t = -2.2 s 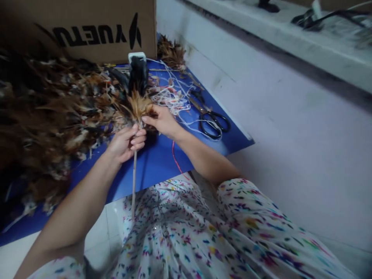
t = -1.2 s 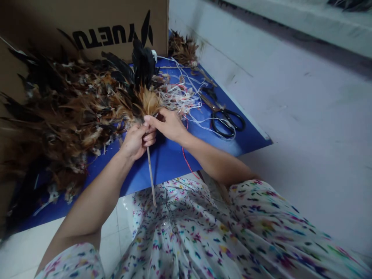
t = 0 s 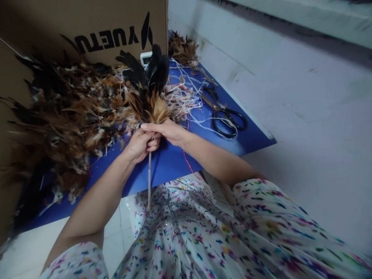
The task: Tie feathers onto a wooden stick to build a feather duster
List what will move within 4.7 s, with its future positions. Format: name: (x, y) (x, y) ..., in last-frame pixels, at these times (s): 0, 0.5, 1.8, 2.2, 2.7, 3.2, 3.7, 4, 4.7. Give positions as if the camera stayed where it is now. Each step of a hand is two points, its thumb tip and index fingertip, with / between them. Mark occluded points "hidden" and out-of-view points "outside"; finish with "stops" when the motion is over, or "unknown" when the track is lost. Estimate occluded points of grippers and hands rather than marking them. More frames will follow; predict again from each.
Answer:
feather duster on wooden stick: (152, 116) (155, 117) (164, 110) (164, 108) (166, 105) (167, 103) (164, 106) stops
light brown feather tuft: hidden hidden (107, 134) (96, 117) (120, 116) (128, 98) (148, 106) stops
left hand: (161, 129)/(155, 135) (165, 131)/(157, 138) (107, 140)/(104, 139) (82, 115)/(82, 116) (100, 103)/(101, 106) (124, 105)/(117, 108) (151, 119)/(146, 119) (154, 123)/(149, 122) (152, 123)/(153, 125)
right hand: (140, 126)/(146, 131) (143, 125)/(144, 129) (152, 111)/(154, 118) (152, 110)/(154, 118) (153, 106)/(156, 113) (155, 100)/(158, 109) (153, 107)/(150, 111) (151, 106)/(149, 113) (150, 109)/(153, 119)

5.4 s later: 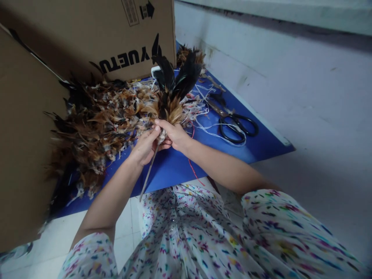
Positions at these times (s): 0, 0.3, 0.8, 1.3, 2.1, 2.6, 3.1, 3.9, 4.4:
feather duster on wooden stick: (167, 116) (167, 115) (166, 116) (166, 117) (164, 120) (164, 120) (163, 121) (163, 121) (151, 119)
left hand: (163, 124)/(166, 134) (170, 126)/(166, 136) (172, 128)/(161, 138) (169, 128)/(160, 139) (167, 133)/(166, 140) (167, 135)/(165, 138) (169, 136)/(162, 144) (170, 135)/(160, 145) (155, 127)/(150, 137)
right hand: (154, 119)/(158, 129) (154, 118)/(157, 127) (154, 120)/(155, 127) (153, 120)/(156, 124) (154, 123)/(160, 131) (153, 123)/(158, 131) (153, 124)/(157, 130) (152, 124)/(155, 127) (150, 128)/(154, 118)

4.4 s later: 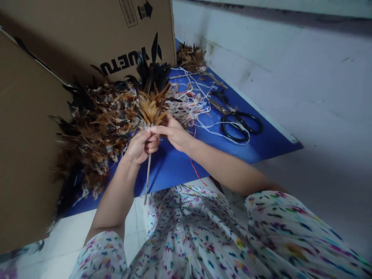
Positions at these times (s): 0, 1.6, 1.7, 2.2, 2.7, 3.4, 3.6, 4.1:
feather duster on wooden stick: (151, 119) (91, 111) (92, 111) (108, 110) (126, 112) (139, 115) (141, 115) (148, 117)
dark brown feather tuft: hidden hidden (131, 109) (141, 104) (153, 113) (156, 108) (153, 112) (156, 114)
left hand: (156, 128)/(151, 137) (92, 119)/(97, 118) (93, 119)/(98, 118) (108, 118)/(115, 119) (125, 118)/(132, 122) (138, 121)/(143, 125) (141, 121)/(147, 126) (149, 123)/(150, 133)

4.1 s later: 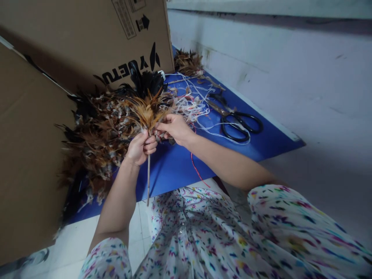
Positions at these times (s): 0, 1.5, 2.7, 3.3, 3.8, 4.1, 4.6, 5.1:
feather duster on wooden stick: (148, 122) (148, 123) (139, 121) (139, 120) (140, 120) stops
left hand: (150, 128)/(151, 137) (151, 129)/(150, 137) (141, 125)/(143, 132) (141, 125)/(142, 132) (143, 126)/(144, 134) (143, 128)/(145, 134) stops
right hand: (152, 124)/(159, 125) (150, 132)/(156, 132) (189, 124)/(184, 123) (192, 103)/(192, 105) unknown

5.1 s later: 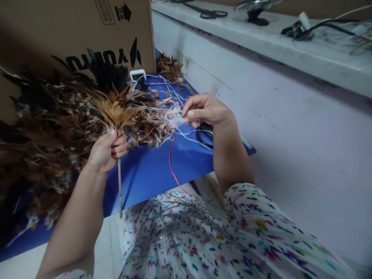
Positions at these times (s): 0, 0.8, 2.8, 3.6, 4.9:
feather duster on wooden stick: (117, 121) (116, 122) (114, 123) (113, 122) (105, 120)
tangle of white strings: (176, 118) (173, 119) (163, 123) stops
thin translucent plastic string: hidden hidden hidden (158, 107) outside
left hand: (119, 131)/(122, 137) (118, 132)/(120, 138) (117, 130)/(118, 137) (117, 129)/(117, 138) (111, 126)/(108, 137)
right hand: (186, 109)/(183, 110) (173, 106)/(175, 108) unknown

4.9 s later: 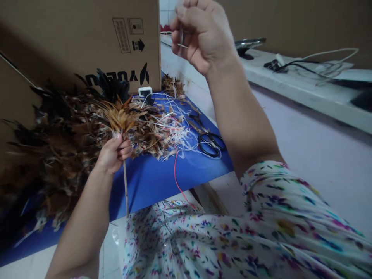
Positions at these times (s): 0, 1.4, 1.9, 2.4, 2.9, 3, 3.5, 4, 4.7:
feather duster on wooden stick: (121, 128) (137, 134) (141, 135) (142, 136) (142, 136) (143, 137) (148, 139) (148, 138) (153, 141)
thin translucent plastic string: (181, 47) (148, 148) (149, 148) (149, 150) (151, 149) (151, 149) (153, 152) (153, 150) (164, 143)
left hand: (125, 133)/(121, 143) (139, 138)/(141, 147) (142, 139)/(144, 148) (144, 140)/(146, 150) (146, 140)/(147, 149) (146, 141)/(147, 150) (153, 143)/(149, 153) (152, 142)/(150, 152) (156, 151)/(150, 155)
right hand: (176, 17)/(179, 16) (148, 149)/(148, 149) (150, 150)/(149, 150) (153, 152)/(148, 152) (154, 149)/(151, 151) (153, 151)/(152, 153) (154, 151)/(158, 154) (153, 152)/(155, 151) (168, 139)/(168, 142)

